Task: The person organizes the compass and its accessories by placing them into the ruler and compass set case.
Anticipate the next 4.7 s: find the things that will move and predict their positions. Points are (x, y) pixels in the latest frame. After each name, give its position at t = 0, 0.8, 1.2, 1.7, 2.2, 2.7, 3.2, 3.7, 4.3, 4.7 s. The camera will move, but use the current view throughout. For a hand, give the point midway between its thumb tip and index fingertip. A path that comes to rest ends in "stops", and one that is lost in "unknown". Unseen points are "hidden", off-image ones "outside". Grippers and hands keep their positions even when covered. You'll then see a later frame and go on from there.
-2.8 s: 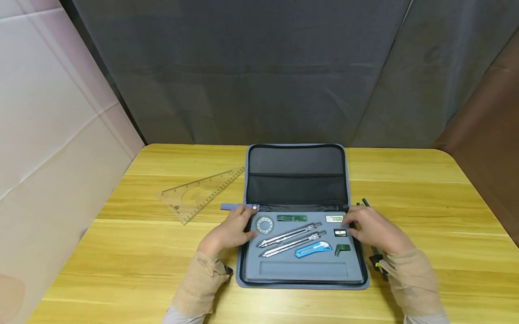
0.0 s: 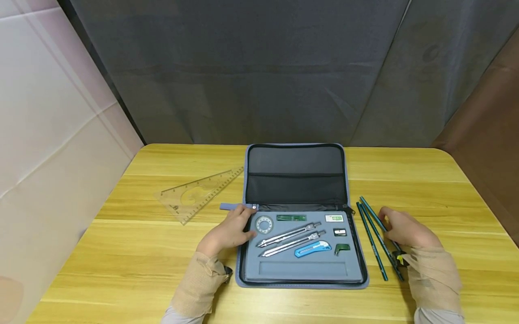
green pencil: (383, 229) (377, 224) (349, 232) (333, 240) (319, 249) (303, 259) (301, 263) stops
right hand: (370, 227) (363, 220) (339, 230) (325, 238) (311, 246) (300, 256) (295, 260) (294, 262) stops

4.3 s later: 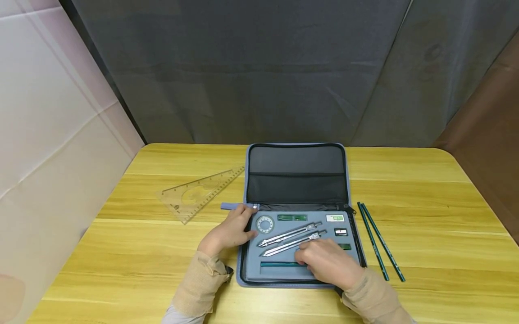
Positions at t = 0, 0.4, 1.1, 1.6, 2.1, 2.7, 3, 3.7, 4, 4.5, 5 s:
green pencil: (383, 241) (383, 241) (383, 241) (383, 241) (383, 241) (383, 241) (383, 241) (382, 238) (383, 238) (383, 235) (379, 228)
right hand: (295, 265) (295, 265) (307, 245) (331, 229) (352, 222) (369, 225) (368, 229) (366, 233) (367, 233) (369, 231) (362, 225)

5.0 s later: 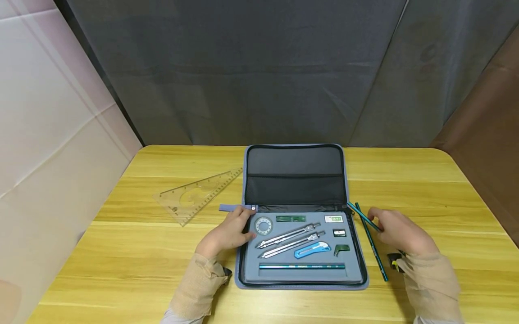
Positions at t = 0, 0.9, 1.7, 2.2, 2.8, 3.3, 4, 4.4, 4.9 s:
green pencil: (377, 229) (351, 233) (335, 241) (324, 250) (306, 266) (301, 270) stops
right hand: (360, 226) (337, 231) (321, 239) (309, 247) (295, 261) (286, 266) (284, 269) (285, 268) (297, 267)

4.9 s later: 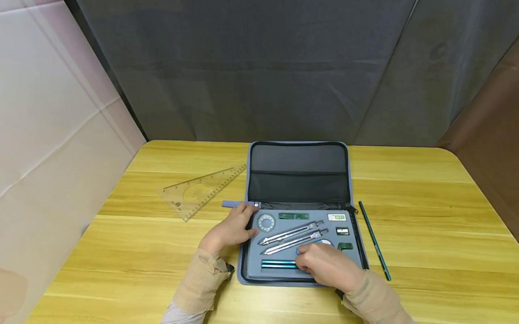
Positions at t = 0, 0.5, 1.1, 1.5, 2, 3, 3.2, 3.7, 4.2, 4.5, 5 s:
right hand: (300, 265) (299, 266) (298, 267) (300, 257) (320, 237) (354, 222) (356, 222) (356, 226) stops

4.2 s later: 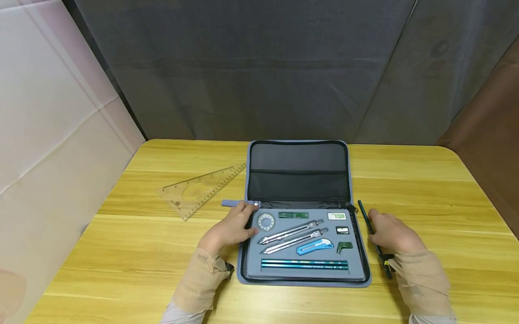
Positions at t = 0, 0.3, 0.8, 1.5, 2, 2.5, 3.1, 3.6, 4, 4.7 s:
green pencil: (374, 238) (374, 237) (374, 236) (373, 236) (376, 232) (377, 231) (366, 231) (354, 236) (344, 239) (337, 244)
right hand: (357, 230) (358, 229) (358, 228) (358, 229) (360, 227) (359, 224) (348, 226) (338, 230) (329, 235) (323, 239)

